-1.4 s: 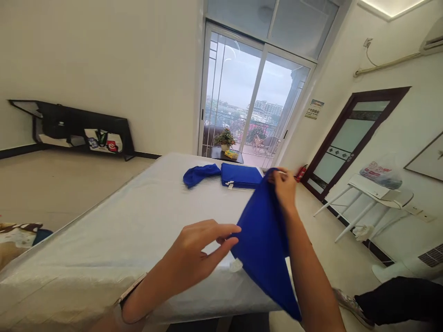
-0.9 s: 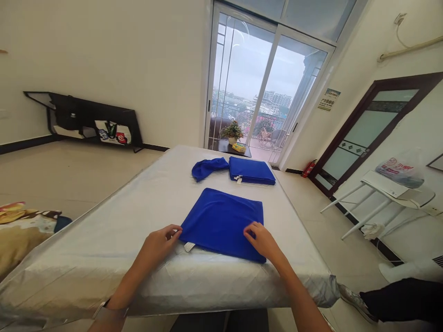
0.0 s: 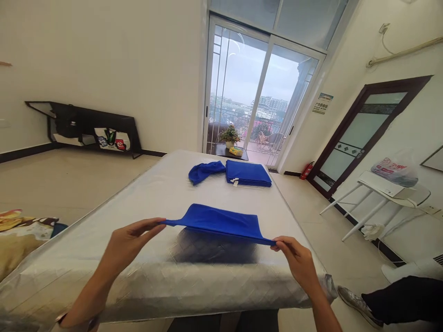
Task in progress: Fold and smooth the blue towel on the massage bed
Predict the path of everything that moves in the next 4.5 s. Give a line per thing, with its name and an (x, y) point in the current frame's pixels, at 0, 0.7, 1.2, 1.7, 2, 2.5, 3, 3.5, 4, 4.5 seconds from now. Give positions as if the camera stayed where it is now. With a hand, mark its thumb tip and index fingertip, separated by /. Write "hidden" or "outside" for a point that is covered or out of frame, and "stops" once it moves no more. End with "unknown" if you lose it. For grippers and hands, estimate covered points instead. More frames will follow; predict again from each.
blue square towel with white tag: (220, 223) (220, 185) (218, 210) (217, 216) stops
left hand: (165, 226)/(164, 220) (177, 150)/(178, 152) (183, 223)/(182, 225) (174, 234)/(176, 234) (174, 237)/(176, 235) (240, 225)/(240, 218) (196, 232)/(194, 217) (197, 238)/(190, 218) (215, 227)/(209, 213) (215, 219)/(212, 208)
right hand: (278, 242)/(273, 242) (267, 166)/(268, 169) (253, 234)/(251, 235) (253, 241)/(251, 243) (242, 227)/(243, 220) (239, 230)/(246, 220) (239, 231)/(246, 220) (240, 220)/(245, 212) stops

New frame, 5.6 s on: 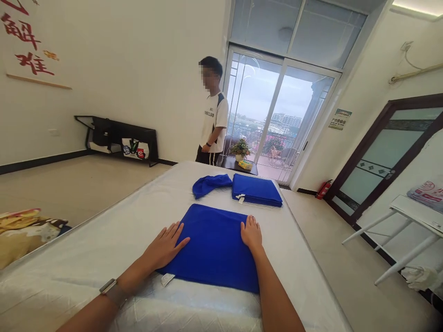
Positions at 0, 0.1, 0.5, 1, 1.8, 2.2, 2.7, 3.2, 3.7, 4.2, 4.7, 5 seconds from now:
left hand: (186, 241)/(183, 226) (192, 237)/(186, 223) (249, 226)/(249, 218) (206, 215)/(201, 206) (202, 213)/(196, 205) (200, 213)/(195, 204) (245, 225)/(244, 217) (203, 213)/(197, 205) (204, 213)/(198, 205) (204, 213)/(199, 205) (229, 226)/(227, 215) (241, 233)/(240, 222)

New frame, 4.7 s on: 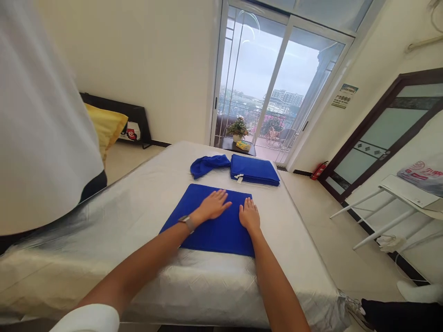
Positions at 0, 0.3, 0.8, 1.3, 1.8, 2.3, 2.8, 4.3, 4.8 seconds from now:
blue square towel with white tag: (213, 218) (213, 218) (213, 218) (213, 218) (213, 218) (216, 218) (208, 210) (215, 219) (211, 217)
left hand: (229, 203)/(227, 194) (241, 209)/(239, 200) unknown
right hand: (242, 206)/(247, 199) (242, 206)/(247, 199) (242, 206)/(247, 199) (244, 198)/(248, 193) (251, 196)/(252, 195) (253, 192)/(253, 189) (258, 184)/(263, 184) (252, 192)/(251, 191) (246, 194)/(246, 190)

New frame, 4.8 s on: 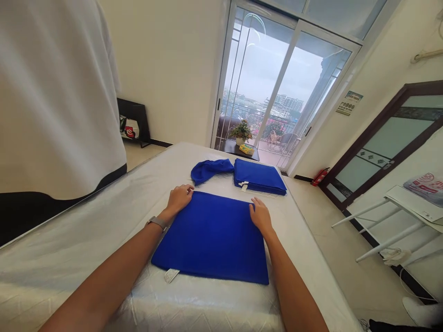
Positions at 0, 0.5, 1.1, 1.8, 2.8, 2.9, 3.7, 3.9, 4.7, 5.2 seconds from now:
left hand: (192, 191)/(194, 190) (233, 211)/(236, 207) (211, 203)/(207, 194) (209, 202)/(203, 193) (252, 221)/(250, 210) (245, 220)/(243, 209) (203, 217)/(194, 202) (202, 217)/(194, 202) (231, 239)/(229, 221) (196, 241)/(193, 220)
right hand: (252, 205)/(252, 200) (248, 210)/(252, 203) (250, 209)/(252, 202) (247, 215)/(254, 208) (249, 218)/(252, 208) (249, 217)/(253, 208) (249, 225)/(253, 215) (247, 232)/(253, 221) (248, 233)/(253, 221) (250, 240)/(252, 224)

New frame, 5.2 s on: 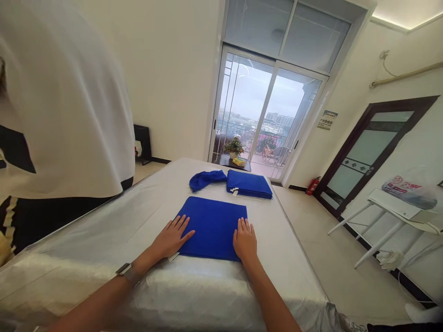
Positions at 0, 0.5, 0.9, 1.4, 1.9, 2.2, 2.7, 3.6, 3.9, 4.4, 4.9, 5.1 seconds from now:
left hand: (193, 234)/(190, 219) (207, 234)/(207, 222) (234, 247)/(237, 232) (181, 246)/(180, 227) (185, 251)/(182, 227) (186, 251)/(182, 227) (209, 240)/(207, 223) (190, 223)/(185, 211) (192, 222)/(186, 211) (192, 223)/(186, 212) (215, 220)/(213, 211) (241, 212)/(239, 208)
right hand: (236, 231)/(239, 220) (233, 244)/(237, 233) (236, 245)/(238, 233) (234, 244)/(239, 234) (234, 241)/(239, 231) (234, 227)/(241, 220) (235, 229)/(241, 221) (236, 229)/(241, 221) (236, 228)/(241, 221) (236, 211)/(241, 206) stops

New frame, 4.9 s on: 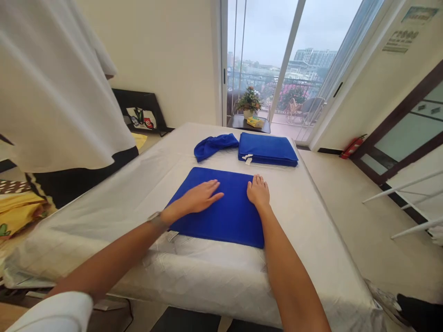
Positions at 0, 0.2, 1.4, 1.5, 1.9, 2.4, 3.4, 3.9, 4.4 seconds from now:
left hand: (222, 195)/(221, 183) (254, 185)/(253, 178) unknown
right hand: (250, 182)/(256, 176) (251, 184)/(254, 176) (251, 182)/(257, 176) (251, 181)/(257, 175) (248, 187)/(255, 180) (247, 190)/(255, 183) (249, 191)/(253, 182) (250, 190)/(255, 182) (245, 202)/(252, 191)

